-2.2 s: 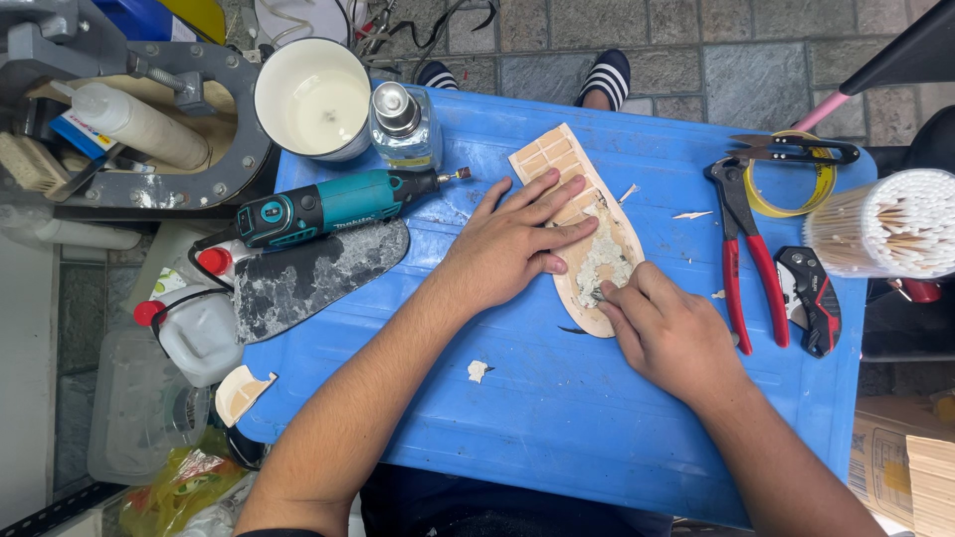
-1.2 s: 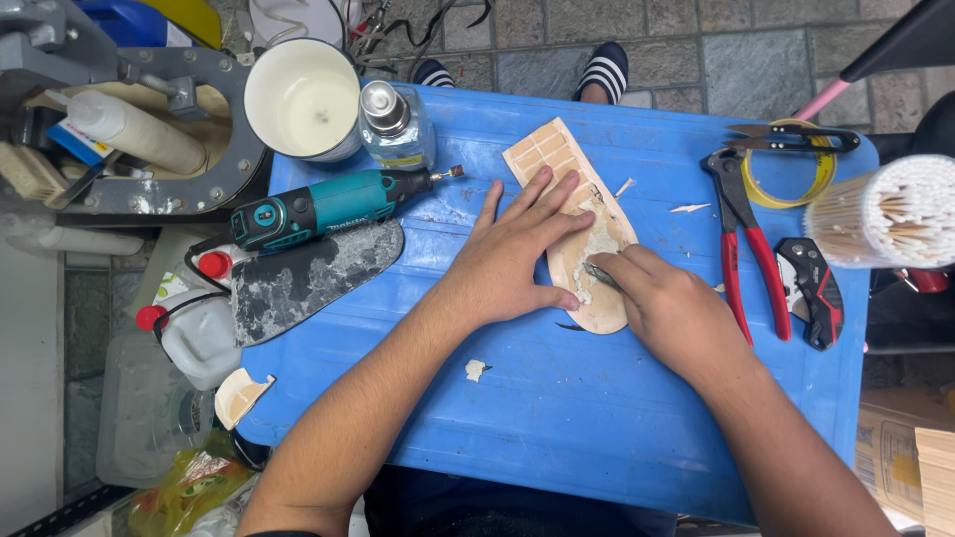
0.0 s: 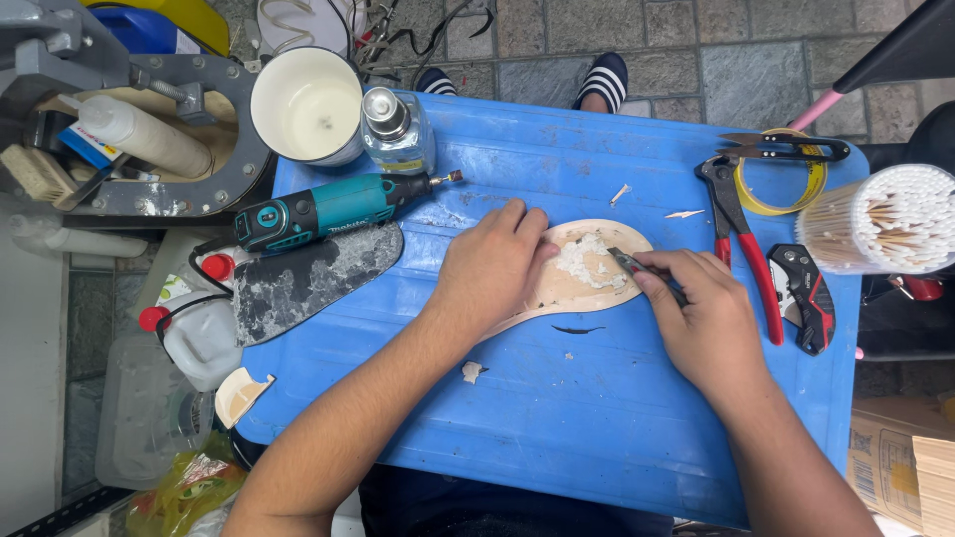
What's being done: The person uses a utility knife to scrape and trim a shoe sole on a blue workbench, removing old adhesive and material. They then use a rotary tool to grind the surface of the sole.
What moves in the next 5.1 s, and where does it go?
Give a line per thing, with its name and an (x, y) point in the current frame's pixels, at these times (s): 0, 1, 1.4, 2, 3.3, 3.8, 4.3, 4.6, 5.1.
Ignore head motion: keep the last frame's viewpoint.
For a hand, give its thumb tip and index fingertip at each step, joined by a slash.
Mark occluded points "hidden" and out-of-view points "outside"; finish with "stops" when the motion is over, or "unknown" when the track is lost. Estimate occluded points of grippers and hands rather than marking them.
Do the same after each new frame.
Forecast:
beige shoe sole: (555, 277) (542, 282) (562, 286) (602, 316) (598, 316) (595, 313) (593, 315) (599, 313) (608, 300)
slim grey and red utility knife: (654, 277) (635, 266) (630, 274) (618, 269) (608, 282) (600, 268) (606, 289) (612, 279) (653, 266)
left hand: (557, 254)/(537, 232) (567, 332)/(545, 228) (590, 331)/(540, 258) (575, 322)/(550, 263) (564, 343)/(571, 221) (563, 342)/(570, 220) (564, 342)/(570, 220) (559, 325)/(571, 218) (602, 336)/(582, 218)
right hand: (641, 276)/(643, 259) (618, 259)/(627, 253) (618, 270)/(624, 259) (603, 266)/(605, 246) (596, 280)/(597, 267) (594, 272)/(600, 263) (591, 285)/(597, 274) (599, 280)/(603, 263) (633, 267)/(642, 243)

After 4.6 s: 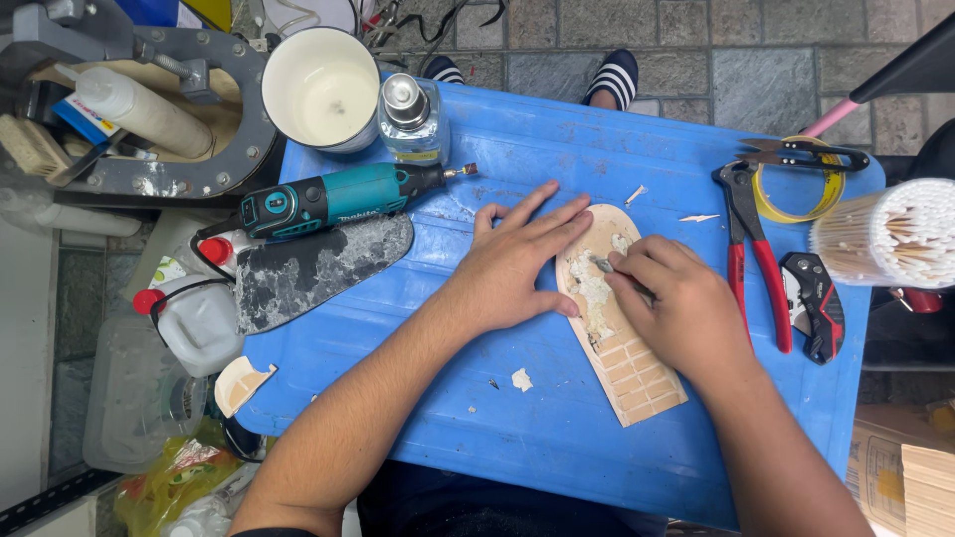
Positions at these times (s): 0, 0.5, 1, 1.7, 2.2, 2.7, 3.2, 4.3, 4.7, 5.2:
beige shoe sole: (610, 313) (621, 301) (620, 280) (573, 250) (568, 247) (574, 261) (574, 261) (575, 283) (590, 243) (596, 239)
slim grey and red utility knife: (627, 280) (668, 268) (670, 265) (631, 255) (632, 267) (629, 272) (625, 266) (659, 258) (651, 280) (647, 269)
left hand: (569, 324)/(587, 217) (613, 337)/(600, 217) (609, 337)/(595, 226) (574, 301)/(578, 196) (571, 299)/(575, 190) (579, 323)/(565, 210) (592, 319)/(560, 213) (550, 320)/(607, 234) (561, 263)/(568, 222) (557, 365)/(588, 228)
right hand: (613, 280)/(617, 263) (647, 268)/(657, 245) (649, 264)/(657, 240) (625, 259)/(630, 242) (618, 266)/(624, 251) (621, 277)/(623, 257) (617, 265)/(622, 252) (671, 256)/(664, 239) (630, 283)/(632, 261) (636, 269)/(643, 257)

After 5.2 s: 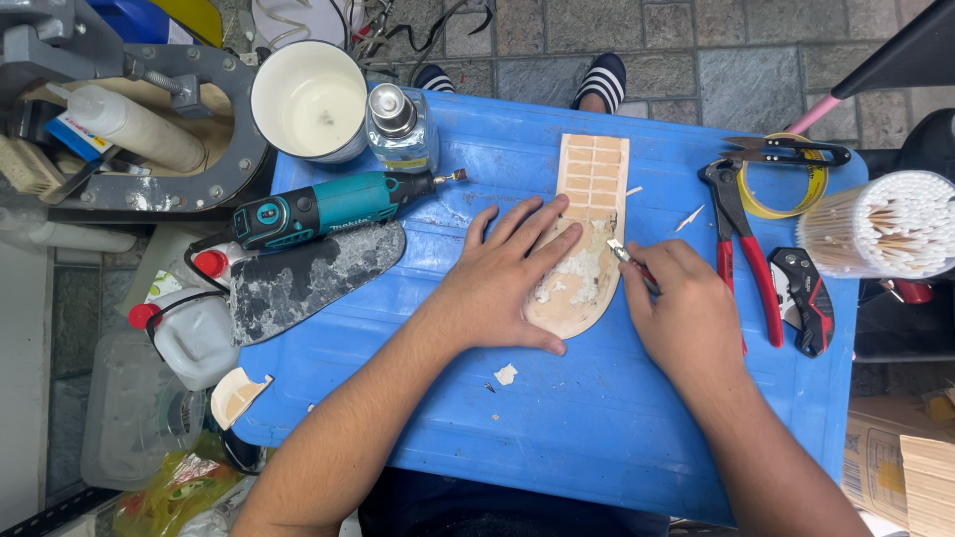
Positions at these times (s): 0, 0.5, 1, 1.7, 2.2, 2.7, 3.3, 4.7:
slim grey and red utility knife: (637, 267) (639, 263) (654, 258) (645, 266) (632, 252) (642, 264) (637, 253) (658, 268)
left hand: (551, 365)/(577, 228) (571, 365)/(580, 227) (514, 326)/(567, 263) (576, 339)/(573, 233) (579, 333)/(567, 233) (536, 306)/(561, 225) (550, 292)/(571, 194) (571, 308)/(563, 212)
right hand: (626, 267)/(633, 255) (627, 261)/(633, 255) (642, 260)/(648, 240) (631, 265)/(639, 254) (628, 260)/(631, 246) (633, 266)/(636, 244) (627, 255)/(627, 236) (638, 269)/(646, 249)

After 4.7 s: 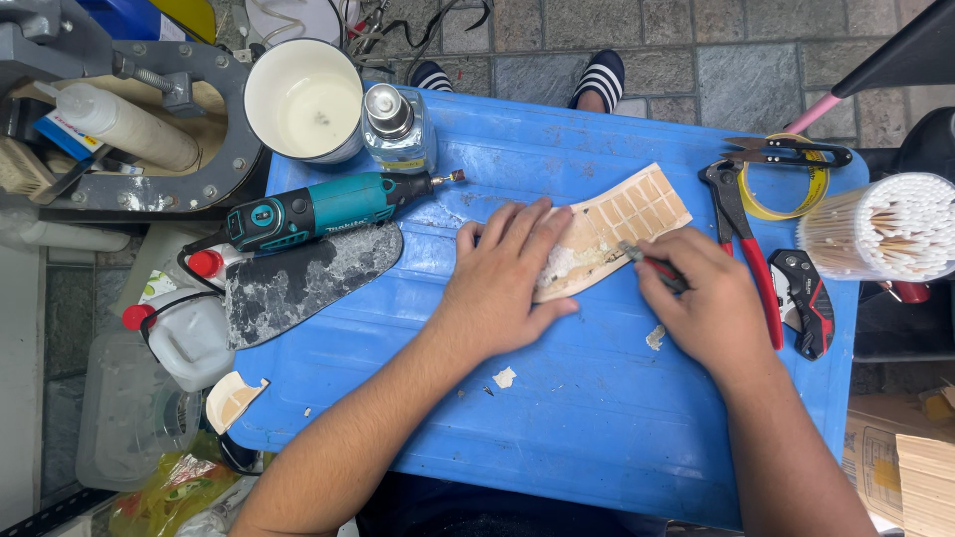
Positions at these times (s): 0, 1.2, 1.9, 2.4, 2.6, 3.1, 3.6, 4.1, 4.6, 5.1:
beige shoe sole: (594, 240) (607, 220) (592, 240) (574, 244) stops
slim grey and red utility knife: (657, 267) (659, 244) (661, 244) (639, 264) (632, 262) (626, 259) (618, 259) (629, 258) (668, 240) (654, 250)
left hand: (569, 308)/(561, 211) (616, 253)/(595, 242) (567, 231)/(553, 215) (581, 296)/(549, 250) (578, 312)/(572, 188) (573, 314)/(572, 193) (575, 313)/(571, 191) (576, 311)/(576, 194) (568, 322)/(581, 293) (574, 323)/(581, 312)
right hand: (637, 269)/(644, 248) (624, 252)/(657, 221) (627, 250)/(659, 222) (619, 268)/(626, 246) (616, 261)/(621, 243) (610, 260)/(615, 243) (608, 263)/(609, 243) (617, 262)/(624, 245) (655, 255)/(667, 213) (641, 263)/(649, 227)

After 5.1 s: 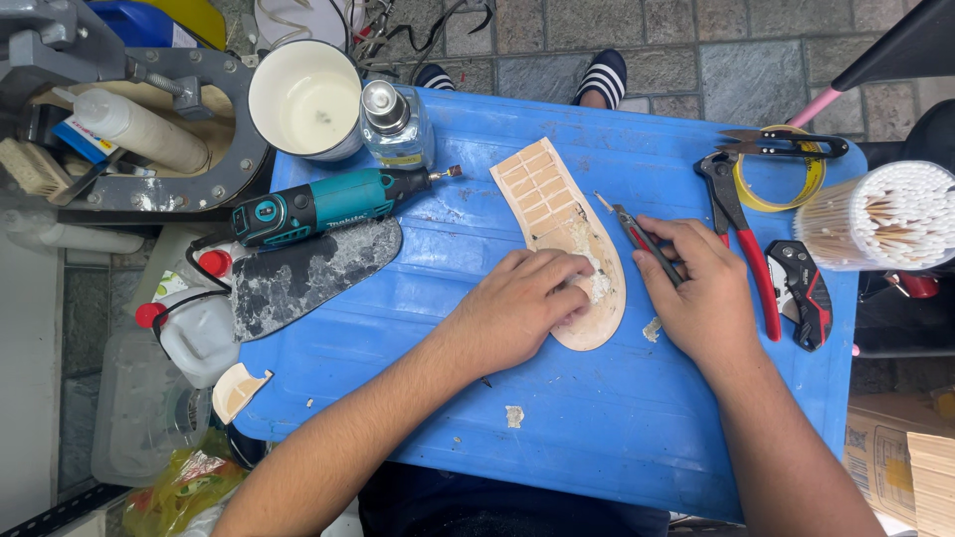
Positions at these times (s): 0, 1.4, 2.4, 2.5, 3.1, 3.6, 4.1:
beige shoe sole: (567, 242) (574, 233) (560, 245) (561, 246) (569, 260) (587, 211) (589, 211)
slim grey and red utility knife: (648, 245) (661, 297) (660, 301) (661, 302) (661, 303) (652, 302) (638, 310)
left hand: (568, 318)/(575, 307) (582, 320)/(581, 306) (589, 313)/(598, 313) (592, 317)/(594, 317) (530, 236)/(532, 240) (576, 286)/(566, 268) (563, 273)/(553, 263)
right hand: (635, 258)/(642, 222) (614, 275)/(626, 224) (626, 280)/(613, 238) (626, 279)/(611, 239) (620, 284)/(612, 239) (619, 270)/(617, 258) (599, 277)/(607, 254)

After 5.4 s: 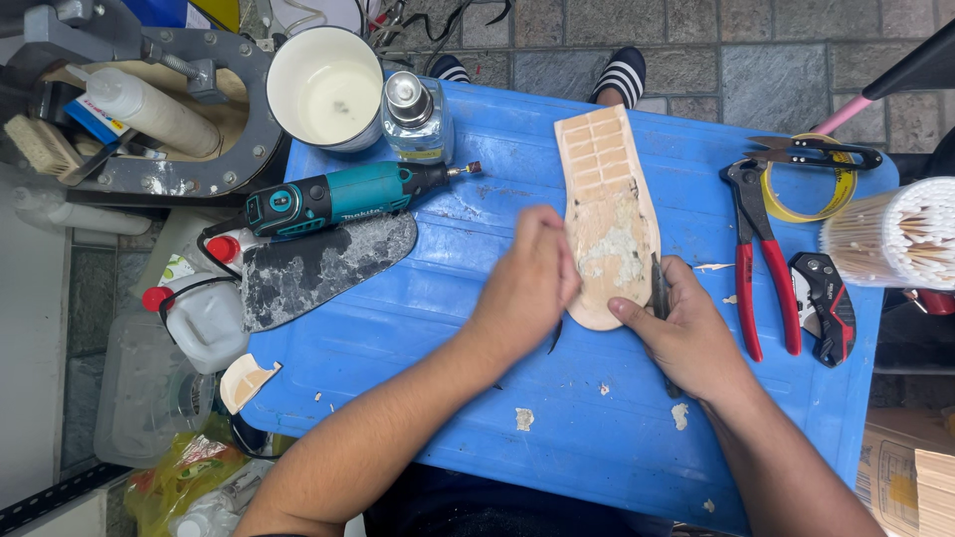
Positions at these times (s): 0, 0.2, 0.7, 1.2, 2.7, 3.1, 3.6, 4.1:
slim grey and red utility knife: (661, 310) (663, 298) (696, 269) hidden (675, 246) (675, 246) (675, 246) hidden
left hand: (571, 255)/(560, 241) (564, 264)/(561, 250) (610, 332)/(578, 212) (601, 342)/(587, 212) (600, 342)/(590, 214) (597, 340)/(587, 214) (600, 343)/(590, 211) (588, 323)/(590, 239)
right hand: (613, 300)/(624, 276) (628, 304)/(648, 277) (678, 277)/(690, 244) (602, 312)/(592, 291) (604, 306)/(590, 277) (583, 287)/(585, 272) (603, 256)/(600, 251) (616, 278)/(613, 265)

